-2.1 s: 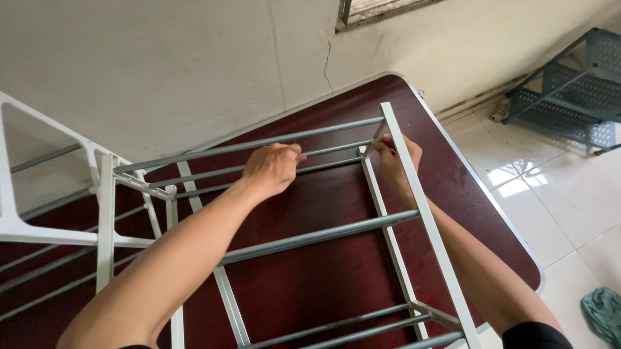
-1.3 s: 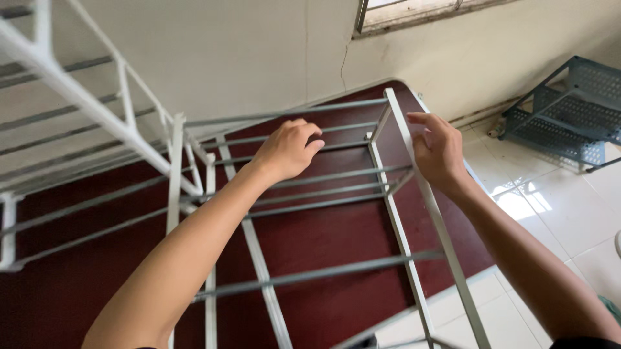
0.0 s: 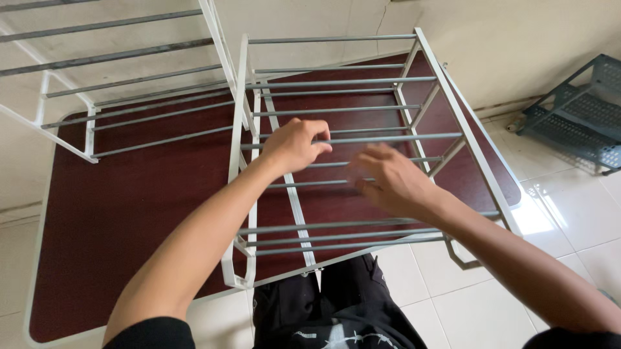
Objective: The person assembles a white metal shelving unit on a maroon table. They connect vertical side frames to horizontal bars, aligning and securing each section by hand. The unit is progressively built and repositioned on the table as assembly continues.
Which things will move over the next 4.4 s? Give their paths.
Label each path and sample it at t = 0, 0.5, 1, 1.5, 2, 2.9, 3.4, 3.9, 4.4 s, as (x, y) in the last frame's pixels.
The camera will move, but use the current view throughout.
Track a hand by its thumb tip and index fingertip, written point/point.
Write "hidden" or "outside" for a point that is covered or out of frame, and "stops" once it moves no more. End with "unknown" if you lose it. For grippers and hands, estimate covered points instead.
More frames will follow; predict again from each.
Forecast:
white shoe rack with gray bars and wide side frames: (344, 150) (348, 147) (369, 130) (377, 104) (369, 89) (371, 29) (357, 4) outside outside
left hand: (330, 148)/(323, 140) (325, 140)/(321, 131) (352, 134)/(351, 126) (344, 65)/(345, 73) (379, 113)/(365, 75) (335, 52)/outside (346, 2)/outside (316, 39)/(309, 27) (319, 12)/(311, 7)
right hand: (350, 184)/(349, 171) (360, 213)/(347, 202) (384, 129)/(377, 118) (372, 195)/(364, 139) (400, 159)/(363, 117) (414, 74)/(406, 66) (398, 62)/(386, 46) (393, 30)/(380, 22) (388, 7)/(377, 1)

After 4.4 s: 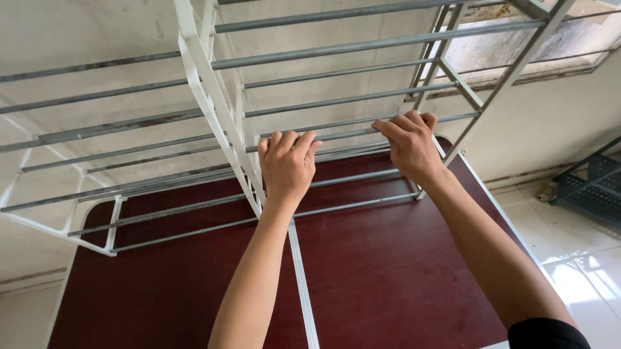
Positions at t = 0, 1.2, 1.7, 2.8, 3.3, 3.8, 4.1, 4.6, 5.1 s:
white shoe rack with gray bars and wide side frames: (354, 107) (361, 99) (356, 108) (332, 202) stops
white shoe rack with gray bars and thin side frames: (126, 145) (126, 145) (126, 145) (126, 145) (145, 178) (134, 211) (131, 214) (149, 240) (140, 290)
left hand: (320, 140)/(313, 136) (337, 130)/(332, 126) (329, 139)/(324, 122) (149, 203)/(139, 187) (157, 224)/(151, 214) (126, 226)/(116, 221) (122, 224)/(92, 201) (146, 256)/(142, 257) (164, 324)/(159, 325)
right hand: (387, 130)/(375, 126) (401, 120)/(391, 116) (390, 136)/(379, 114) (242, 182)/(247, 147) (248, 192)/(247, 182) (251, 212)/(251, 204) (252, 229)/(254, 218) (278, 242)/(273, 229) (295, 247)/(269, 238)

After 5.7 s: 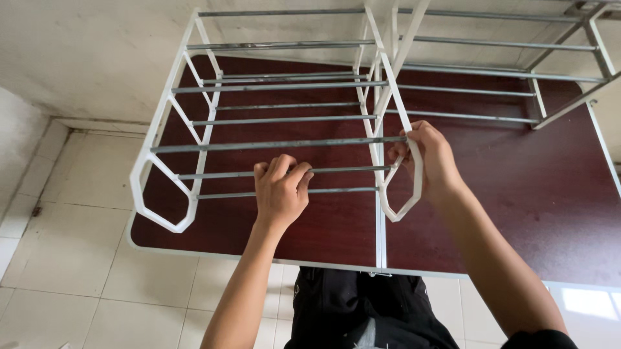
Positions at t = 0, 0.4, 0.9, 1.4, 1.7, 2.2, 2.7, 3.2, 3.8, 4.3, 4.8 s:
white shoe rack with gray bars and thin side frames: (281, 116) (285, 116) (284, 116) (285, 116) (288, 111) (288, 113) (286, 115) (288, 123) (290, 120) (289, 120) (288, 131)
left hand: (312, 171)/(309, 169) (313, 181)/(311, 179) (314, 179)/(311, 184) (317, 172)/(300, 173) (316, 171)/(297, 176) (318, 169)/(302, 177) (316, 170)/(301, 179) (314, 136)/(304, 126) (324, 136)/(311, 135) (326, 133)/(308, 137) (326, 140)/(314, 140)
right hand: (413, 131)/(406, 131) (397, 146)/(393, 153) (394, 147)/(392, 147) (395, 122)/(386, 120) (395, 121)/(383, 120) (392, 120)/(383, 118) (378, 154)/(387, 109) (397, 122)/(395, 114) (394, 93)/(377, 101) (392, 95)/(373, 103) (392, 99)/(373, 108)

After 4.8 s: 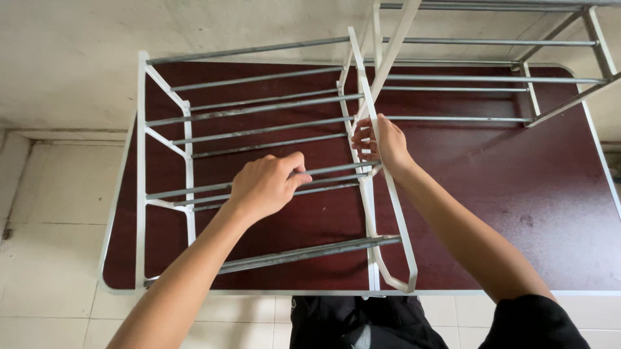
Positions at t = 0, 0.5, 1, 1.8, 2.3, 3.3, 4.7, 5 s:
white shoe rack with gray bars and thin side frames: (267, 165) (265, 170) (272, 180) (271, 171) (270, 186) (274, 170) (253, 186) (262, 179)
left hand: (310, 175)/(297, 174) (301, 156)/(290, 143) (299, 130)/(279, 130) (301, 120)/(282, 120) (299, 137)/(283, 134) (288, 67)/(267, 73) (315, 209)/(293, 204) (322, 194)/(299, 193)
right hand: (381, 116)/(361, 125) (379, 103)/(366, 104) (369, 79)/(350, 99) (372, 77)/(352, 94) (362, 88)/(365, 79) (366, 79)/(367, 50) (357, 163)/(366, 135) (371, 157)/(371, 122)

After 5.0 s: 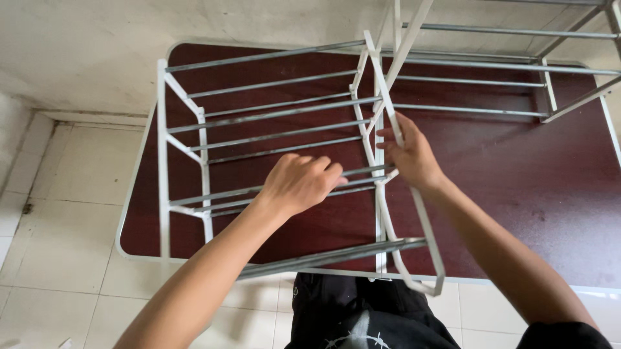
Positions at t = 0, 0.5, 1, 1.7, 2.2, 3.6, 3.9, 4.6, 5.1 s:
white shoe rack with gray bars and thin side frames: (286, 165) (296, 161) (292, 163) (302, 146) (306, 146) (304, 158) (304, 160) (304, 171) (298, 167)
left hand: (345, 181)/(323, 179) (354, 157)/(332, 156) (203, 76)/(187, 63) (187, 78)/(173, 60) (185, 79)/(172, 63) (180, 114)/(182, 115) (179, 114)/(180, 114) (189, 175)/(183, 169) (195, 179)/(198, 181)
right hand: (393, 148)/(394, 114) (394, 126)/(410, 81) (243, 71)/(235, 50) (220, 61)/(223, 60) (224, 61)/(225, 66) (248, 132)/(250, 134) (249, 133)/(254, 141) (251, 209)/(253, 194) (258, 203)/(263, 201)

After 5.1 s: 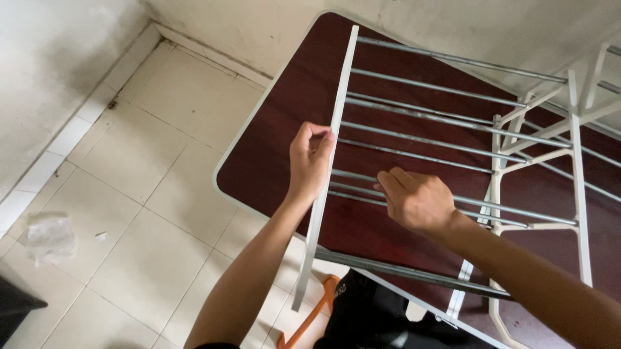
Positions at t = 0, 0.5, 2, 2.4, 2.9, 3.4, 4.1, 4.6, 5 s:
white shoe rack with gray bars and thin side frames: (441, 165) (435, 148) (446, 147) (450, 146) (450, 148) (451, 141) (449, 135) (447, 141) (447, 139)
left hand: (331, 134)/(331, 137) (329, 120)/(329, 123) (333, 160)/(333, 156) (331, 158)/(332, 157) (316, 170)/(324, 176) (330, 164)/(338, 173) (337, 168)/(349, 165) (326, 164)/(326, 163) (330, 143)/(324, 128)
right hand: (380, 182)/(385, 182) (378, 164)/(380, 165) (374, 216)/(373, 215) (370, 211)/(365, 215) (368, 227)/(361, 220) (372, 217)/(374, 207) (368, 209)/(371, 214) (371, 266)/(367, 227) (380, 207)/(376, 206)

